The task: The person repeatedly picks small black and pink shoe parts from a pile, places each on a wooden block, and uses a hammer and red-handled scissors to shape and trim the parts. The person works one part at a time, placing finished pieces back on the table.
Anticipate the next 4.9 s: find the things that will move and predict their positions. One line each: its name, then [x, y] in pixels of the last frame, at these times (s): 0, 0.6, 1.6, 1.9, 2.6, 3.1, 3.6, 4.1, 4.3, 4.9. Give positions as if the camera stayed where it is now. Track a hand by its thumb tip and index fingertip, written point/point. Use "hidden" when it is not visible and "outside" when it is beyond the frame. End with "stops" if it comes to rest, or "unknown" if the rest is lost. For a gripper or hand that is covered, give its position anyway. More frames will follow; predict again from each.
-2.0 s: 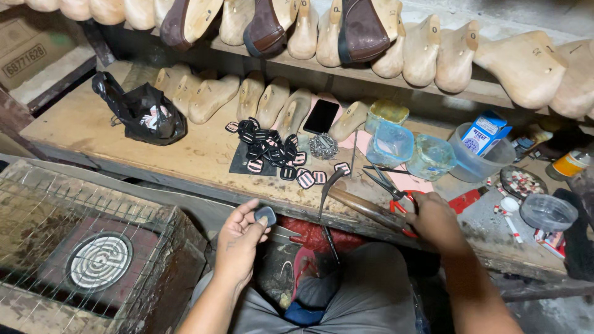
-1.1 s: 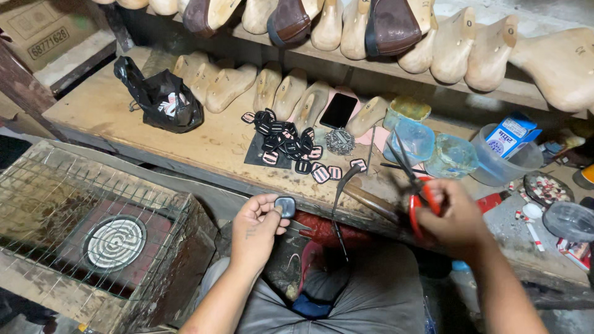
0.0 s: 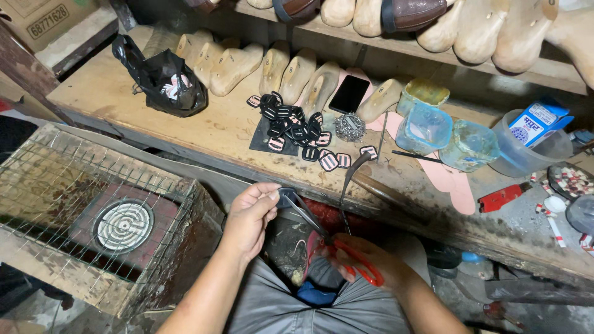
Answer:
red-handled scissors: [329, 240] [325, 243] [326, 247] [321, 248] [322, 249] [322, 249] [322, 251] [320, 250] [320, 254] [321, 259]
left hand: [275, 195]/[278, 190] [275, 197]/[280, 192] [279, 203]/[285, 198] [278, 207]/[285, 202] [277, 208]/[284, 208] [280, 208]/[287, 204] [278, 209]/[285, 207] [280, 211]/[287, 204] [282, 209]/[287, 204] [283, 210]/[289, 209]
right hand: [340, 248]/[325, 255] [327, 255]/[329, 262] [321, 272]/[333, 257] [320, 269]/[328, 250] [325, 267]/[326, 247] [325, 266]/[329, 244] [325, 268]/[321, 254] [324, 268]/[329, 247] [319, 272]/[321, 268] [320, 274]/[323, 274]

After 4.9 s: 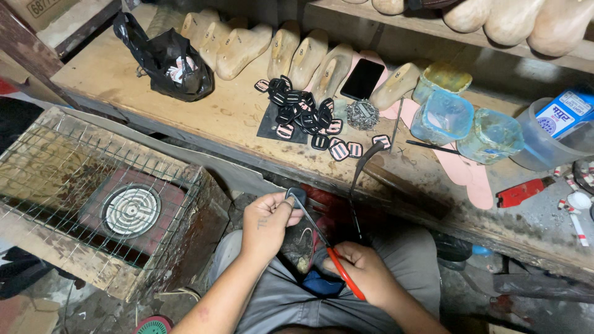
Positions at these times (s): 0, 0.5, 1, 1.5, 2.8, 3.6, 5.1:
left hand: [291, 199]/[297, 197] [287, 195]/[288, 191] [286, 197]/[290, 196] [286, 199]/[290, 199] [282, 200]/[283, 186] [283, 194]/[285, 197] [282, 199]/[288, 203]
right hand: [328, 263]/[330, 263] [327, 268]/[340, 253] [330, 263]/[334, 254] [326, 266]/[327, 256] [329, 273]/[324, 260] [337, 261]/[327, 262] [331, 271]/[339, 265]

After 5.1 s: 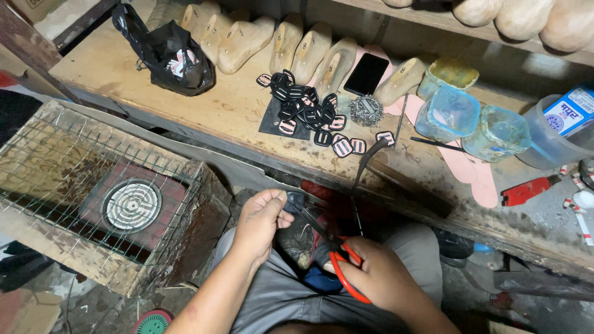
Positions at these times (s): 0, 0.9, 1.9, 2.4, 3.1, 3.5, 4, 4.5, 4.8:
left hand: [283, 195]/[290, 199] [286, 192]/[296, 195] [286, 197]/[288, 184] [285, 190]/[294, 195] [284, 188]/[294, 198] [284, 191]/[292, 200] [280, 192]/[283, 185] [288, 204]/[288, 186] [290, 207]/[291, 197]
right hand: [333, 268]/[341, 262] [339, 260]/[334, 264] [335, 269]/[328, 264] [334, 268]/[333, 261] [336, 260]/[340, 267] [333, 265]/[336, 268] [328, 276]/[335, 260] [327, 273]/[336, 263] [325, 272]/[340, 257]

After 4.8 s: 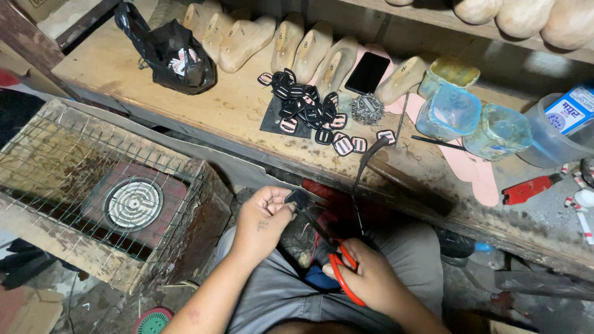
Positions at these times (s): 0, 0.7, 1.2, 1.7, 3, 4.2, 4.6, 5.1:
red-handled scissors: [333, 246] [398, 191] [449, 168] [452, 173] stops
small black and pink buckle: [296, 199] [276, 196] [292, 198] [312, 206] [319, 223] [326, 223] [320, 224] [329, 221]
left hand: [291, 205]/[292, 195] [274, 199]/[271, 190] [289, 204]/[290, 191] [309, 212]/[310, 195] [318, 232]/[320, 214] [321, 232]/[333, 222] [320, 230]/[322, 215] [328, 226]/[331, 215]
right hand: [326, 270]/[340, 256] [392, 213]/[407, 195] [446, 185]/[469, 184] [397, 194]/[398, 187] [329, 233]/[324, 231] [332, 227]/[333, 219] [330, 235]/[330, 229] [341, 228]/[339, 221]

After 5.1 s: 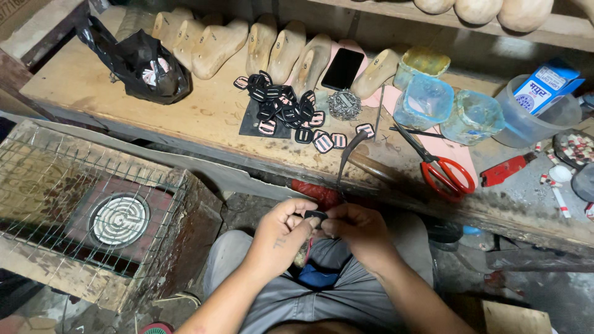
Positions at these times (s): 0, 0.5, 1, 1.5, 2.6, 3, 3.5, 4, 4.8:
wooden-handled cobbler's hammer: [377, 170] [376, 168] [350, 164] [347, 171] [366, 228] [343, 235] [341, 238] [338, 246] [345, 245]
small black and pink buckle: [315, 218] [318, 164] [316, 166] [317, 166] [307, 169] [303, 190] [308, 199] [308, 197] [309, 207]
left hand: [313, 223]/[315, 211] [310, 174]/[316, 166] [315, 177]/[310, 154] [316, 178]/[304, 150] [300, 168]/[303, 162] [301, 190]/[306, 181] [306, 205]/[316, 196] [300, 197]/[308, 187] [300, 207]/[310, 195]
right hand: [327, 223]/[326, 216] [372, 177]/[380, 158] [353, 172]/[347, 153] [350, 183]/[353, 163] [355, 207]/[359, 204] [325, 229]/[338, 218] [324, 236]/[337, 231] [323, 241]/[331, 233] [328, 242]/[338, 237]

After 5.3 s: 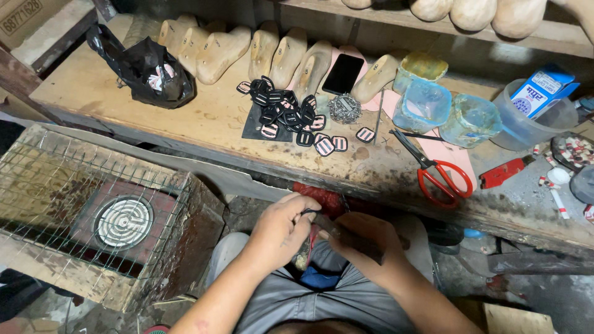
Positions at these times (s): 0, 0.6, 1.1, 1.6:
wooden-handled cobbler's hammer: [346, 238] [339, 245] [336, 243] [379, 197]
small black and pink buckle: [308, 212] [306, 206] [315, 206] [334, 168]
left hand: [306, 217]/[314, 206] [299, 215]/[315, 203] [309, 213]/[322, 199] [322, 179]/[325, 173]
right hand: [329, 242]/[335, 237] [321, 241]/[331, 239] [325, 236]/[335, 234] [370, 200]/[380, 183]

